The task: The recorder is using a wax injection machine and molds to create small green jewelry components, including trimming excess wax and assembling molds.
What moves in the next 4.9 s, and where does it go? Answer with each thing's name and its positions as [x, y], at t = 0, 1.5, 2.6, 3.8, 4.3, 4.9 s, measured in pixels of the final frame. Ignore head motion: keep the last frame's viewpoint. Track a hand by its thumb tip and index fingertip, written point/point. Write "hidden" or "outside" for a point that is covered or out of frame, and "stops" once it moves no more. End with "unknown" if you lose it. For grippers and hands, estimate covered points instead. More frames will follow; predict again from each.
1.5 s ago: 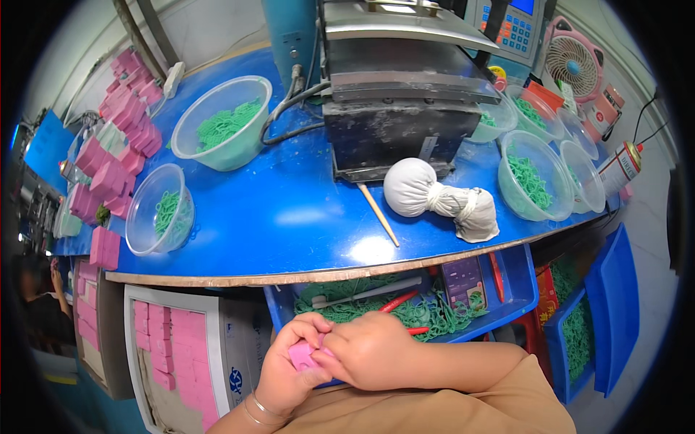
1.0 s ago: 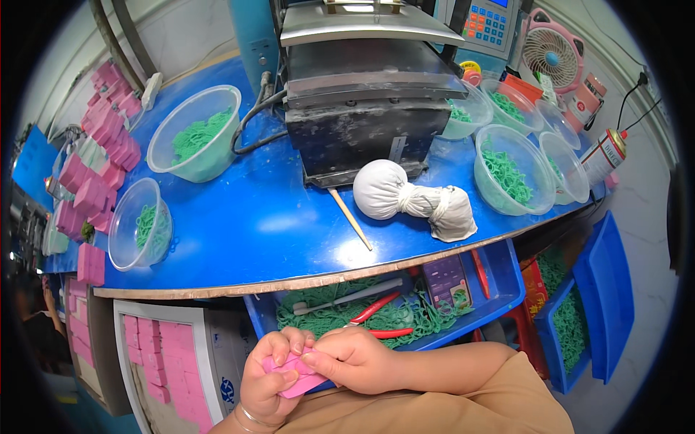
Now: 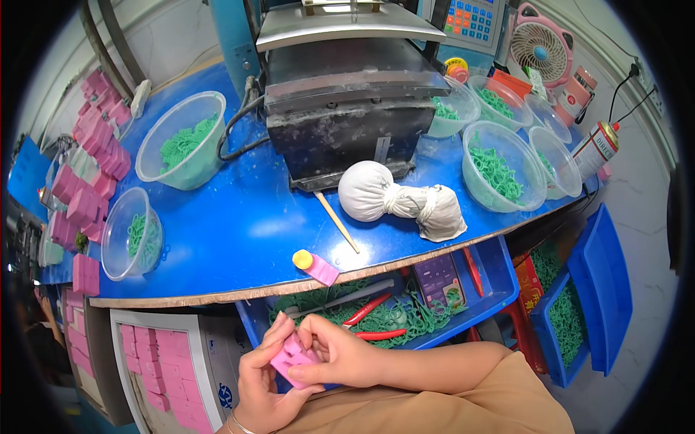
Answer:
pink rubber mold block: [295, 361] [294, 378] [295, 349] [312, 370] [311, 368] [307, 364]
small green wax ring: hidden [293, 376] hidden [310, 372] [314, 369] [320, 366]
left hand: [320, 383]/[281, 346] [234, 344]/[299, 350] [324, 363]/[301, 339] [271, 350]/[312, 333] [267, 349]/[311, 333] [278, 365]/[304, 331]
right hand: [292, 367]/[302, 345] [316, 385]/[299, 371] [300, 379]/[302, 368] [327, 378]/[322, 369] [330, 375]/[326, 366] [338, 369]/[329, 360]

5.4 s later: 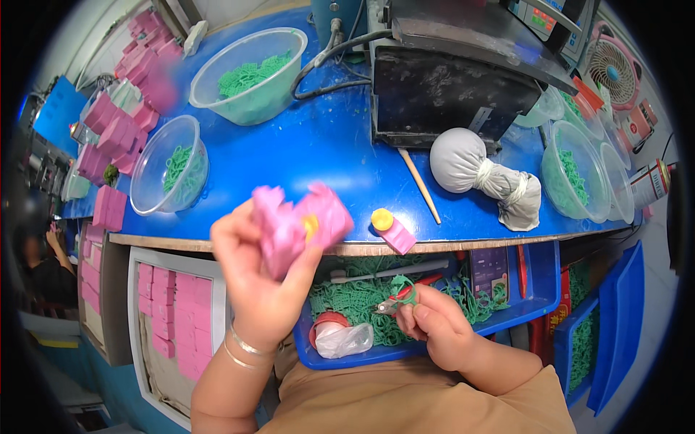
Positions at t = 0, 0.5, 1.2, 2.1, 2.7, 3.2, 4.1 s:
pink rubber mold block: [301, 227] [307, 199] stops
small green wax ring: [403, 292] [370, 315] [373, 344] [362, 334] [363, 333] [369, 344] [365, 344]
wooden-handled trimming knife: [420, 186] [420, 186] [420, 186] [473, 267] [497, 333] [454, 373] [434, 344]
left hand: [319, 250]/[265, 227] [382, 337]/[374, 304] [359, 342]/[371, 331] [355, 340]/[371, 322] [363, 339]/[382, 332] [363, 341]/[384, 338] [361, 346]/[364, 337]
right hand: [410, 308]/[410, 325] [394, 327]/[388, 339] [384, 347]/[380, 331] [492, 310]/[503, 286] [429, 381]/[421, 380] [410, 361]/[404, 349] [381, 350]/[373, 345]

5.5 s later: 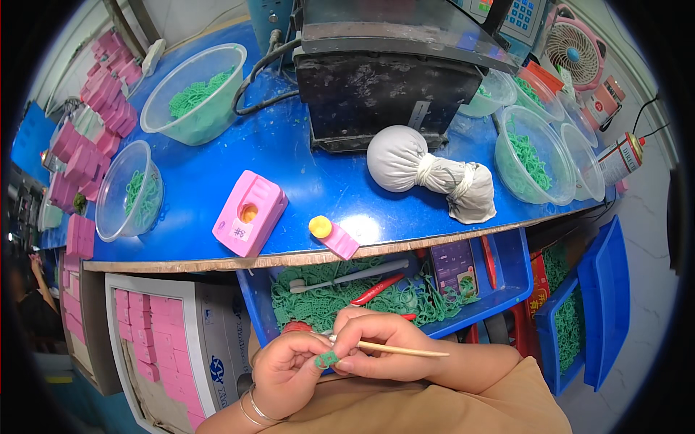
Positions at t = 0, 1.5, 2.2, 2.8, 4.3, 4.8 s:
small green wax ring: [327, 358] [335, 335] [335, 338] [331, 335] [331, 351] [331, 356]
wooden-handled trimming knife: [391, 348] [391, 334] [387, 336] [387, 338] [427, 365] [421, 376]
left hand: [324, 361]/[325, 348] [329, 348]/[327, 341] [331, 352]/[328, 342] [328, 349]/[326, 341] [342, 359]/[336, 335] [344, 360]/[332, 341]
right hand: [340, 368]/[334, 361] [350, 343]/[339, 339] [346, 341]/[340, 341] [346, 345]/[334, 342] [376, 365]/[365, 349] [354, 375]/[362, 360]

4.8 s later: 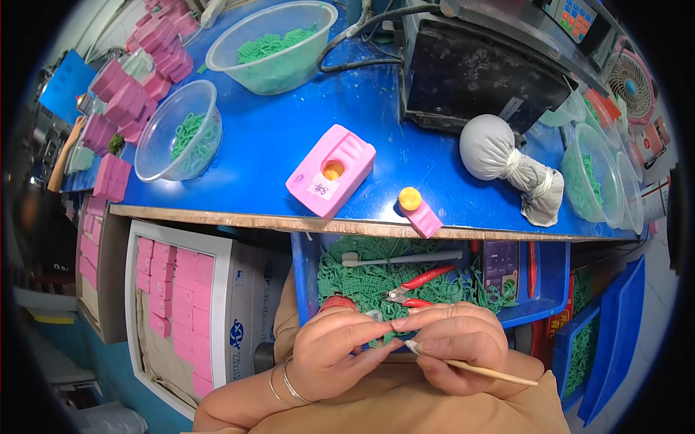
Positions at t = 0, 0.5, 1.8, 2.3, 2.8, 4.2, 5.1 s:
wooden-handled trimming knife: [476, 369] [468, 376] [491, 342] [486, 348] [481, 351] [467, 321] [484, 368]
left hand: [391, 344]/[389, 322] [392, 346]/[390, 324] [394, 348]/[401, 327] [391, 351]/[397, 330] [398, 347]/[398, 327] [400, 357]/[402, 339] [400, 353]/[399, 330]
right hand: [406, 361]/[424, 346] [402, 362]/[416, 351] [420, 356]/[426, 342] [412, 361]/[422, 340] [409, 362]/[419, 341] [407, 343]/[417, 338] [416, 371]/[420, 344]

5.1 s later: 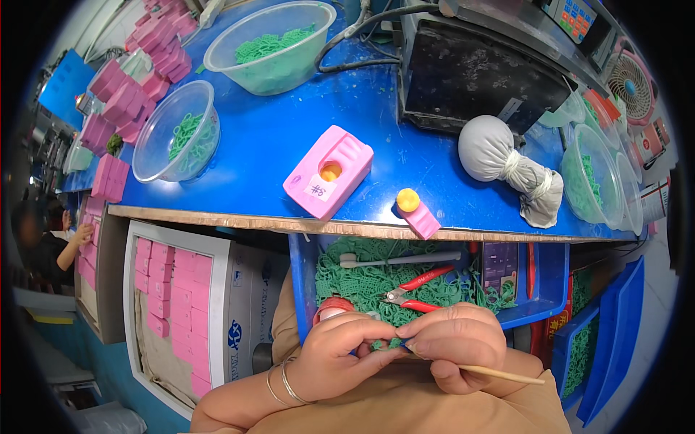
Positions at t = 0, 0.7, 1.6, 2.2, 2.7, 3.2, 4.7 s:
small green wax ring: [386, 344] [387, 347] [388, 347] [384, 347] [381, 338] [365, 318] [614, 232]
wooden-handled trimming knife: [482, 370] [484, 352] [485, 354] [492, 356] [482, 340] [412, 339] [616, 276]
left hand: [399, 354]/[398, 332] [398, 355]/[399, 335] [398, 356]/[400, 333] [398, 354]/[399, 333] [396, 345]/[397, 327] [371, 320]/[363, 317] [350, 305]/[351, 301]
right hand: [414, 373]/[418, 346] [425, 351]/[415, 344] [427, 349]/[419, 341] [435, 371]/[427, 357] [441, 350]/[432, 332] [378, 346]/[386, 323] [607, 245]/[616, 242]

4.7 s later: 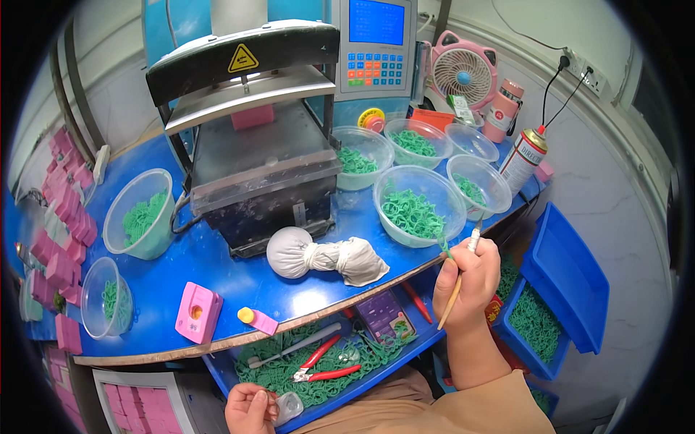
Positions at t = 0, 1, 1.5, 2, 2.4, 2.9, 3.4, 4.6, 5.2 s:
pink rubber mold block: [199, 312] [199, 312] [199, 312] [208, 321] [238, 388] [219, 399] [235, 401] [261, 400] [275, 406]
wooden-handled trimming knife: [459, 280] [454, 162] [472, 131] [285, 302] [267, 290] stops
white cloth powder pouch: [321, 256] [321, 256] [321, 256] [321, 256] [321, 256] [321, 256] [258, 357] [307, 260] [307, 260]
left hand: [261, 391]/[261, 389] [271, 382]/[273, 400] [292, 386]/[283, 394] [228, 333]/[195, 310] [252, 396]/[231, 360] [193, 375]/[220, 371] [208, 366]/[242, 363] [257, 399]/[258, 375] [288, 408]/[274, 392]
right hand: [442, 259]/[451, 250] [447, 147]/[453, 151] [447, 101]/[439, 112] [321, 331]/[305, 313] [282, 380]/[252, 345] [342, 271]/[313, 245] [293, 365]/[257, 361] [293, 400]/[275, 386] [265, 391]/[271, 381]

